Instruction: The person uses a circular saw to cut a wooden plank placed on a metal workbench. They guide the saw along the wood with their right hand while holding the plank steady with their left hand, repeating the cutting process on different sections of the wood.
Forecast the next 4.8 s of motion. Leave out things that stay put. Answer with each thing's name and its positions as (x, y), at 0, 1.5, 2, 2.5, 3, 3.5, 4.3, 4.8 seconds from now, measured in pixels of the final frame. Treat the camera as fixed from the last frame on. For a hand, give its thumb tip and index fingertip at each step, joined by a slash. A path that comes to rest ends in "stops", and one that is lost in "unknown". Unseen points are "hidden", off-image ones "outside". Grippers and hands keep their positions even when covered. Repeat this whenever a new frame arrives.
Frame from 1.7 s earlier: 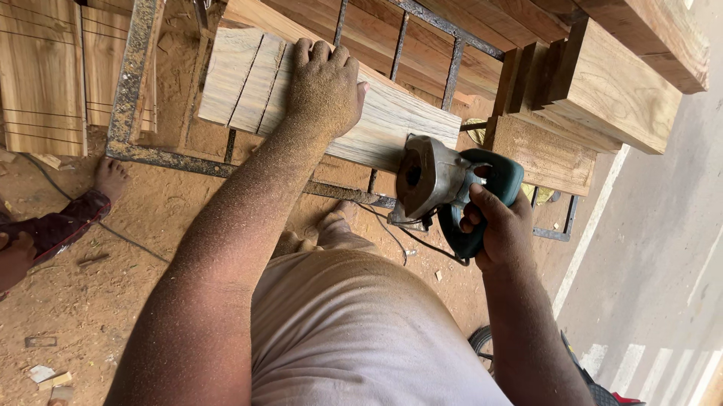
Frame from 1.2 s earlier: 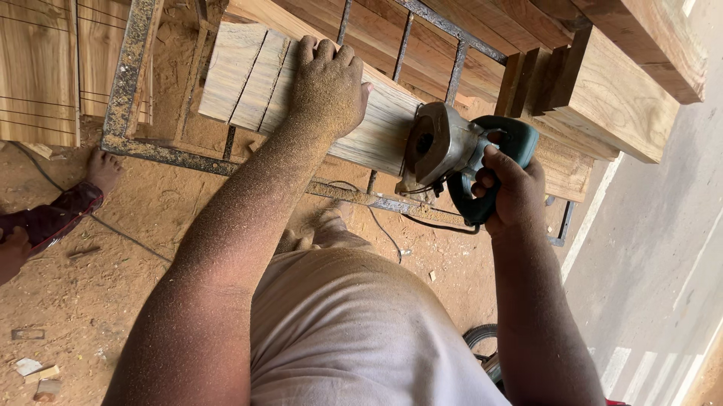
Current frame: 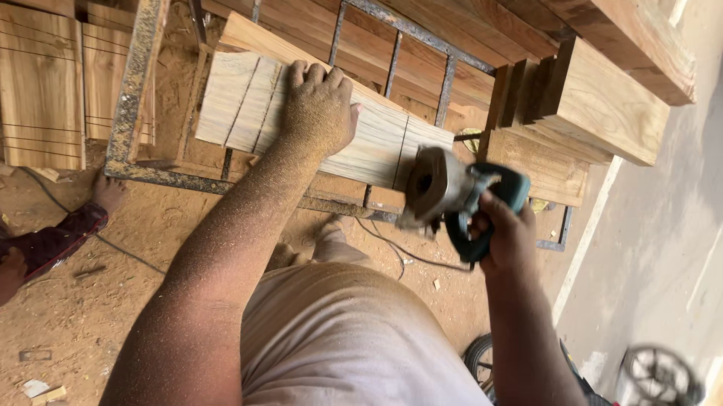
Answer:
teal and silver circular saw: (458, 198) (537, 202) (523, 222) (455, 220) (456, 218) (459, 205) (479, 123) (471, 218)
wooden plank with one grey-streaked face: (325, 124) (327, 132) (353, 104) (352, 123) (352, 123) (350, 121) (345, 121) (353, 118)
left hand: (365, 104)/(346, 78) (317, 166)/(362, 108) (391, 100)/(353, 37) (384, 98)/(364, 81) (385, 97)/(369, 83) (386, 99)/(370, 83) (387, 103)/(370, 90) (381, 105)/(368, 91)
right hand: (485, 195)/(488, 187) (627, 193)/(583, 185) (590, 226)/(563, 211) (481, 223)/(479, 207) (479, 216)/(480, 198) (484, 204)/(484, 189) (505, 96)/(508, 108) (504, 211)/(504, 209)

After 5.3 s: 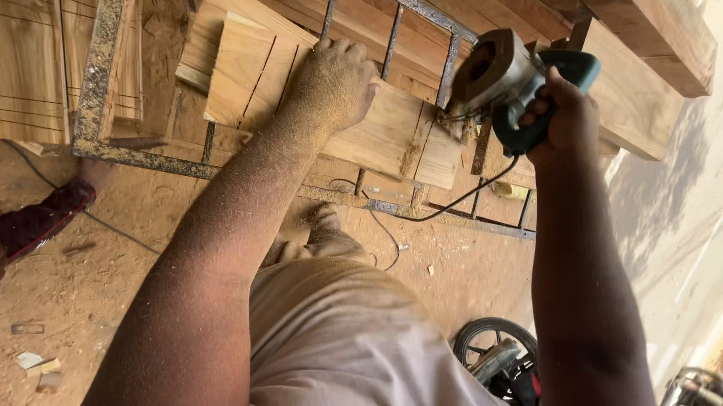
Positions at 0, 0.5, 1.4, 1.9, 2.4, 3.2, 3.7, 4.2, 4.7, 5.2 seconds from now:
teal and silver circular saw: (514, 85) (485, 185) (540, 161) (533, 159) (547, 157) (551, 153) (539, 147) (542, 151) (563, 164) (495, 185)
wooden plank with one grey-streaked face: (334, 104) (325, 107) (220, 77) (222, 71) (84, 61) stops
pale wooden plank with orange grain: (260, 16) (260, 16) (260, 16) (260, 16) (260, 16) (260, 16) (260, 16) (260, 16) (300, 73) (302, 99)
left hand: (377, 88)/(360, 69) (373, 89)/(359, 78) (317, 68)/(267, 12) (348, 134)/(314, 83) (315, 135)/(284, 81) unknown
right hand: (552, 73)/(550, 92) (512, 179)/(512, 176) (573, 187)/(563, 188) (564, 178)/(555, 167) (572, 165)/(562, 158) (584, 168)/(570, 166) (567, 170)/(553, 164) (570, 173)/(554, 173) (587, 188)/(578, 182) (548, 188)/(530, 174)

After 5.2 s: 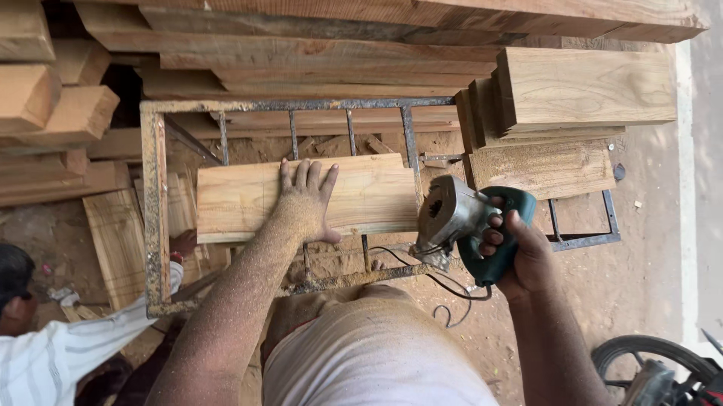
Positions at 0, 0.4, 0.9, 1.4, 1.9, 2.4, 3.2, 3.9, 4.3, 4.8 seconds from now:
teal and silver circular saw: (469, 226) (423, 247) (415, 260) (413, 258) (416, 242) (416, 213) (402, 168) (426, 230) (425, 141) (437, 232)
pale wooden plank with orange grain: (307, 203) (299, 203) (292, 203) (289, 202) (288, 201) (286, 202) (282, 206) (282, 200) (286, 205) (288, 198)
left hand: (339, 245)/(332, 165) (338, 246)/(317, 164) (338, 244)/(317, 163) (342, 245)/(319, 163) (343, 245)/(322, 166) (343, 246)/(323, 168) (342, 248)/(323, 168) (332, 176)/(319, 160) (332, 176)/(316, 158) (332, 178)/(320, 164)
right hand: (513, 214)/(498, 204) (441, 245)/(439, 230) (425, 257)/(428, 237) (427, 254)/(431, 234) (430, 237)/(433, 221) (431, 202)/(436, 198) (411, 145)/(419, 147) (437, 223)/(444, 212) (434, 122)/(440, 127) (448, 221)/(452, 208)

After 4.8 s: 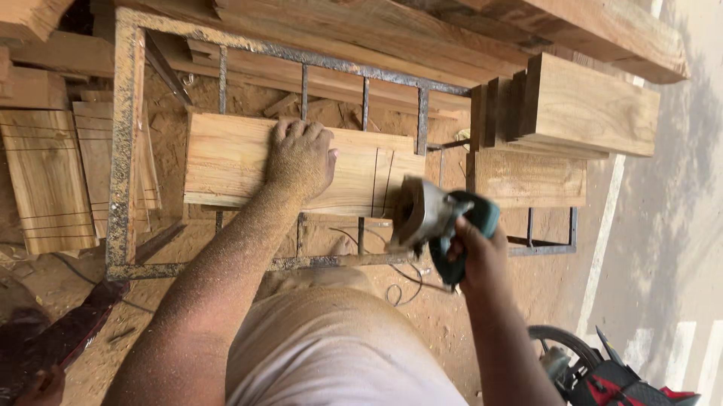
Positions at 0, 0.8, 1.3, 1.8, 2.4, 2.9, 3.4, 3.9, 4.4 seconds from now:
teal and silver circular saw: (441, 223) (523, 240) (496, 233) (421, 237) (418, 235) (422, 221) (429, 186) (433, 135) (431, 240)
pale wooden plank with orange grain: (305, 165) (304, 174) (310, 139) (311, 146) stops
left hand: (342, 148)/(330, 131) (303, 232)/(340, 158) (364, 134)/(343, 97) (358, 130)/(347, 108) stops
right hand: (456, 216)/(459, 202) (586, 248)/(564, 234) (538, 239)/(527, 223) (443, 234)/(441, 217) (436, 231)/(439, 217) (443, 213)/(444, 204) (450, 171)/(454, 174) (448, 103)/(453, 112) (453, 231)/(459, 224)

